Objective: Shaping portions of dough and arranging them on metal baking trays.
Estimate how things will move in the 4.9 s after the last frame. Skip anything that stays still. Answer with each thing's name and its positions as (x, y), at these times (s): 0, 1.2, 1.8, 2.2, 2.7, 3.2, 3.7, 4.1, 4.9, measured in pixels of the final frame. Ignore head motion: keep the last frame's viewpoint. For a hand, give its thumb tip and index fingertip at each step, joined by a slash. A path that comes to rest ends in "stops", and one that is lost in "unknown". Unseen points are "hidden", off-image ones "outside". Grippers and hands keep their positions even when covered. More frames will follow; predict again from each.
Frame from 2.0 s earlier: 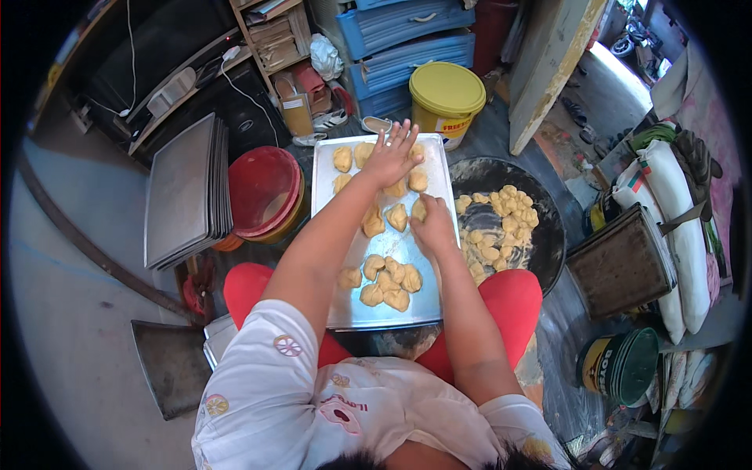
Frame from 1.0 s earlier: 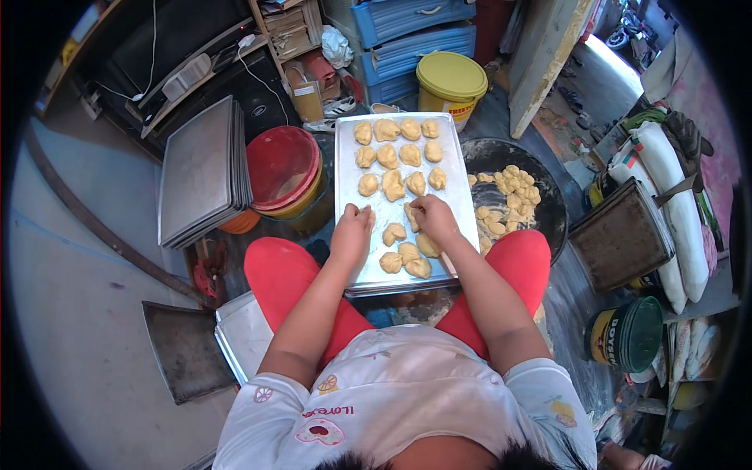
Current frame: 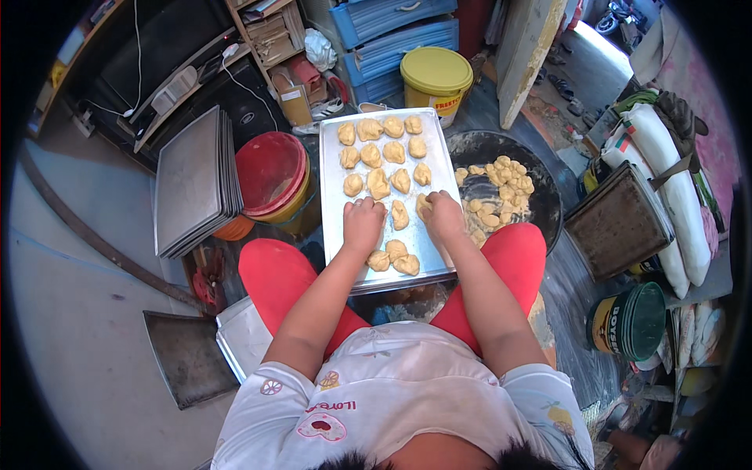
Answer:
round dough piece: (377, 260) (361, 251) stops
oblong dough piece: (407, 264) (391, 261) (411, 242) stops
plump dough piece: hidden hidden hidden hidden hidden hidden (471, 196) (457, 211) (430, 239)
left hand: (384, 213)/(379, 211) (367, 257)/(352, 253) (386, 262)/(387, 245) (360, 257)/(358, 247) (465, 275)/(470, 251) (456, 280)/(460, 260) (374, 257)/(378, 240) (410, 264)/(414, 240) (394, 261)/(373, 231)
right hand: (426, 210)/(430, 200) (395, 268)/(391, 236) (408, 247)/(415, 233) (487, 220)/(488, 219) (472, 255)/(475, 254) (478, 245)/(483, 242) (472, 204)/(478, 190) (427, 255)/(433, 229) (401, 265)/(405, 234)

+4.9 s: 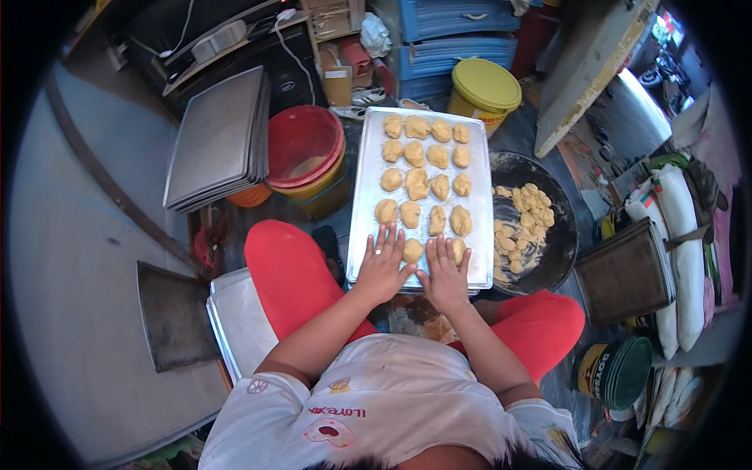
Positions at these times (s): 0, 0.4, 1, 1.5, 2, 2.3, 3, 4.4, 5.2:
empty metal baking tray: (244, 323) (244, 323) (259, 340) (269, 333) (201, 333) (118, 246) (416, 183) (431, 203) (429, 194)
left hand: (414, 266)/(400, 232) (374, 240)/(353, 211) (242, 329)/(232, 330) (231, 348)/(235, 354) (163, 369)/(164, 372) (66, 356)/(69, 347) (334, 170)/(334, 168) (420, 179)/(401, 154) (369, 189)/(374, 191)
right hand: (419, 272)/(431, 242) (383, 250)/(383, 223) (272, 329)/(258, 309) (262, 326)/(261, 320) (244, 311)/(240, 300) (241, 247)/(254, 191) (490, 212)/(498, 197) (426, 171)/(449, 149) (402, 173)/(420, 150)

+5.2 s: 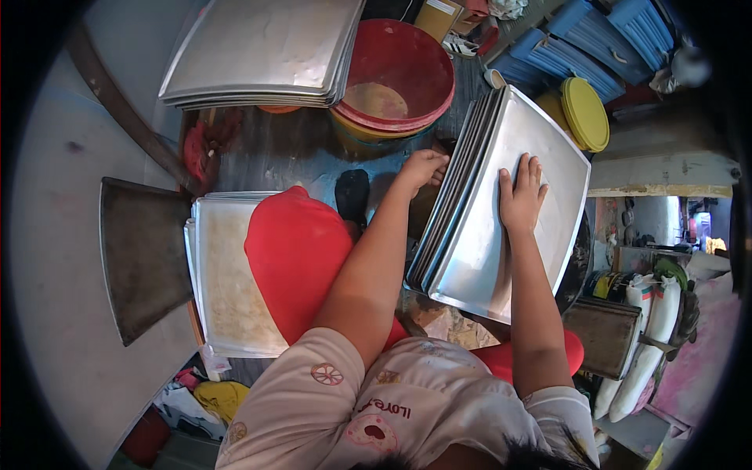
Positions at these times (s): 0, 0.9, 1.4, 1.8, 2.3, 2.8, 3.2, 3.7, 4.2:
large clump of dough pieces: hidden hidden hidden hidden hidden hidden hidden (570, 276) (538, 258)
left hand: (446, 160)/(449, 162) (463, 169)/(461, 165) (465, 171)/(463, 171) (467, 168)/(466, 162) (473, 172)/(473, 162) (474, 166)/(467, 160) (462, 157)/(462, 148) (582, 260)/(585, 254) (563, 261)/(563, 253)

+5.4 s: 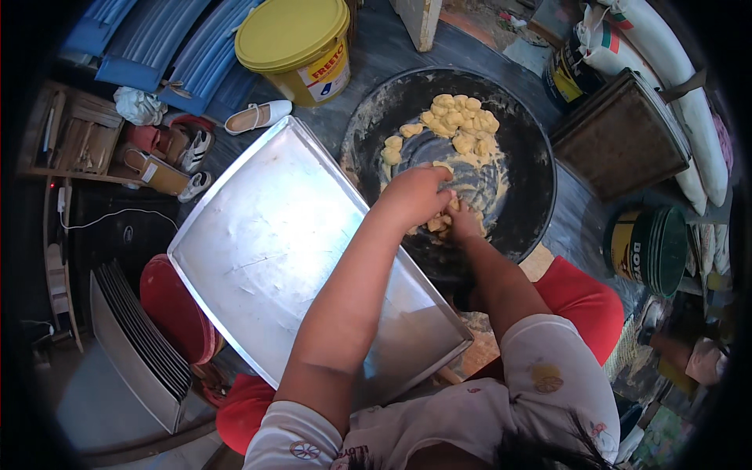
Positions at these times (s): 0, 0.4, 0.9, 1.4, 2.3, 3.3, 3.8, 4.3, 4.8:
large clump of dough pieces: (444, 211) (464, 184) (448, 176) (283, 290) (286, 297) stops
small clump of dough pieces: hidden hidden hidden hidden (387, 206) (445, 182) (406, 176) (355, 308) (355, 308)
left hand: (451, 193)/(445, 177) (451, 189)/(444, 172) (350, 121)/(348, 107) (228, 193)/(240, 185) (453, 247)/(437, 249) (447, 214)/(439, 214) (394, 214)/(384, 194) (394, 238)/(382, 225) (425, 275)/(411, 258)
right hand: (447, 234)/(447, 210) (462, 205)/(466, 187) (449, 195)/(447, 170) (306, 334)/(281, 329) (402, 225)/(384, 204) (446, 213)/(449, 193) (412, 212)/(414, 180) (400, 248)/(391, 227) (427, 173)/(433, 159)

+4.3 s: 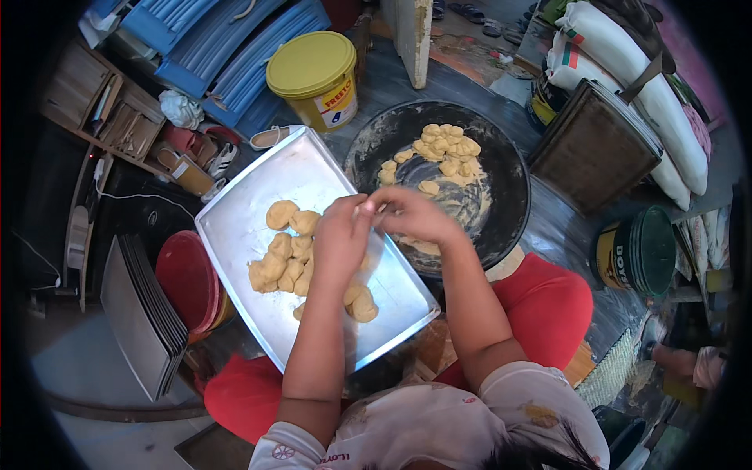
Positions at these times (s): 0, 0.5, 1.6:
small lump of dough: (429, 187) (425, 192) (414, 180)
left hand: (370, 208)/(364, 205) (400, 253)/(389, 240) (330, 248)/(325, 231)
right hand: (379, 226)/(374, 212) (420, 195)/(426, 183) (422, 195)/(425, 181)

